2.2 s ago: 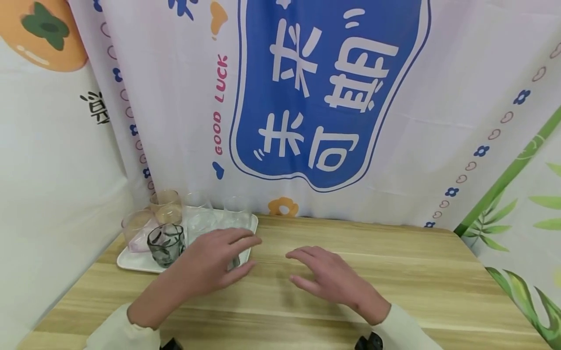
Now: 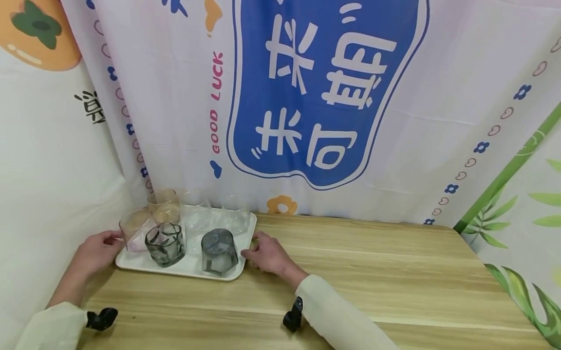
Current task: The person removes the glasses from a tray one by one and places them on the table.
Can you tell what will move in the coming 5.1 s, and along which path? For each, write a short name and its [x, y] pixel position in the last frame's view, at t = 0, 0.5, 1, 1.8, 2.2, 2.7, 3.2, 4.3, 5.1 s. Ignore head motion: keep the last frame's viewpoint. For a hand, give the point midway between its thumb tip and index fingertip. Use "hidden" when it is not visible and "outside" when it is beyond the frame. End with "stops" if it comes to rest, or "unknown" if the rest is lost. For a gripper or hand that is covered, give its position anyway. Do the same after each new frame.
white rectangular tray: [189, 245] [189, 245] [189, 244] [202, 246] [216, 249] [235, 251] [252, 252] stops
smoky gray faceted glass: [219, 252] [219, 252] [219, 252] [238, 253] [251, 255] [271, 259] [290, 260] stops
clear faceted glass: [236, 215] [236, 214] [235, 214] [248, 215] [260, 216] [278, 217] [292, 220] stops
clear round glass: [199, 233] [199, 233] [199, 233] [216, 234] [229, 237] [248, 239] [266, 240] stops
dark green wavy glass: [165, 244] [165, 244] [165, 244] [180, 248] [195, 251] [214, 253] [233, 255] stops
left hand: [115, 236] [118, 243] [119, 243] [133, 252] [147, 254] [166, 256] [185, 258] stops
right hand: [239, 244] [237, 246] [240, 247] [252, 246] [265, 249] [283, 252] [299, 253] [299, 237] [281, 252]

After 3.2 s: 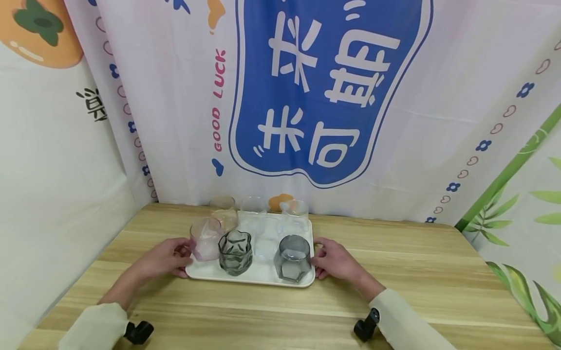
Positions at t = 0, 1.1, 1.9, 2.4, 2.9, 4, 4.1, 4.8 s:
smoky gray faceted glass: [293, 258] [294, 258] [295, 258] [294, 258] [310, 245] [340, 219] stops
right hand: [301, 251] [302, 235] [284, 250] [285, 249] [301, 236] [333, 211] stops

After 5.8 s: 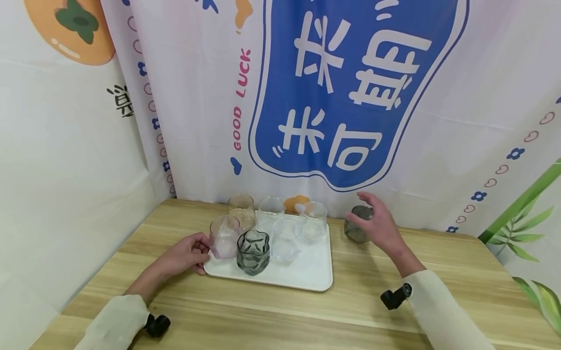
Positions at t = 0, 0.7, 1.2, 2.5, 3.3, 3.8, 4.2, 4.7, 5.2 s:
clear faceted glass: [313, 221] [313, 221] [313, 221] [344, 217] [399, 234] [407, 230] [404, 229] stops
right hand: [344, 203] [306, 209] [303, 210] [333, 206] [385, 219] [393, 217] [391, 218] [394, 218] [396, 214]

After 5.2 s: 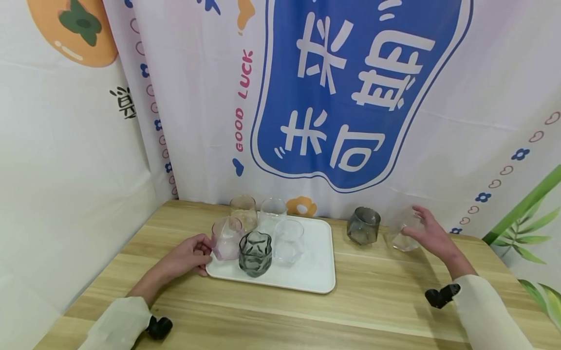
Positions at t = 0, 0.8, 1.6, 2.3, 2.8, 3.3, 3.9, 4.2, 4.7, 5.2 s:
clear round glass: [288, 242] [288, 242] [288, 242] [289, 241] [289, 240] [295, 235] [329, 228] [355, 229] [407, 235] [444, 238]
right hand: [399, 215] [350, 213] [287, 229] [276, 229] [276, 230] [281, 224] [318, 217] [344, 216] [394, 218] [434, 222]

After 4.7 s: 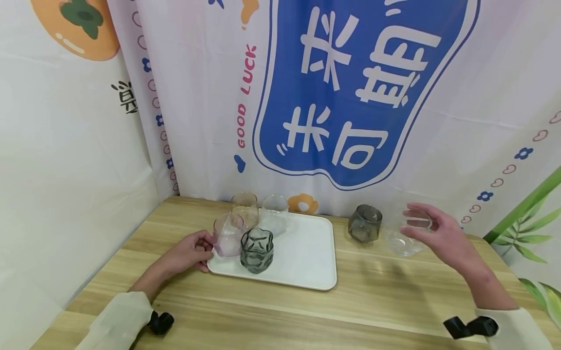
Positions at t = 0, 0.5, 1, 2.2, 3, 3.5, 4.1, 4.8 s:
clear round glass: [409, 233] [446, 236] [460, 237] [446, 235] stops
right hand: [396, 216] [436, 220] [449, 220] [444, 221] [444, 220] [442, 214] [368, 227] [292, 247]

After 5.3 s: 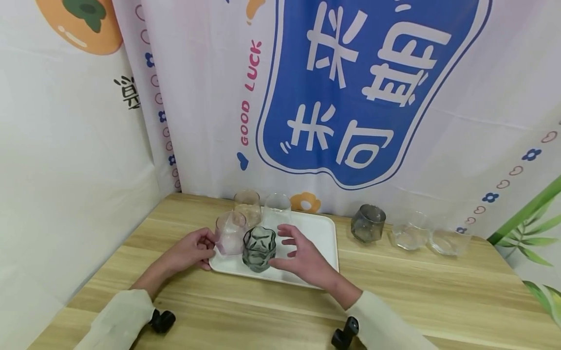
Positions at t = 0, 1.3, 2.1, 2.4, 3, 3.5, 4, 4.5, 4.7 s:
dark green wavy glass: [259, 249] [259, 249] [287, 247] [316, 246] [370, 252] [412, 252] [448, 256] [482, 260] [488, 260]
right hand: [265, 243] [250, 243] [278, 241] [307, 241] [361, 247] [402, 244] [438, 250] [475, 253] [480, 253]

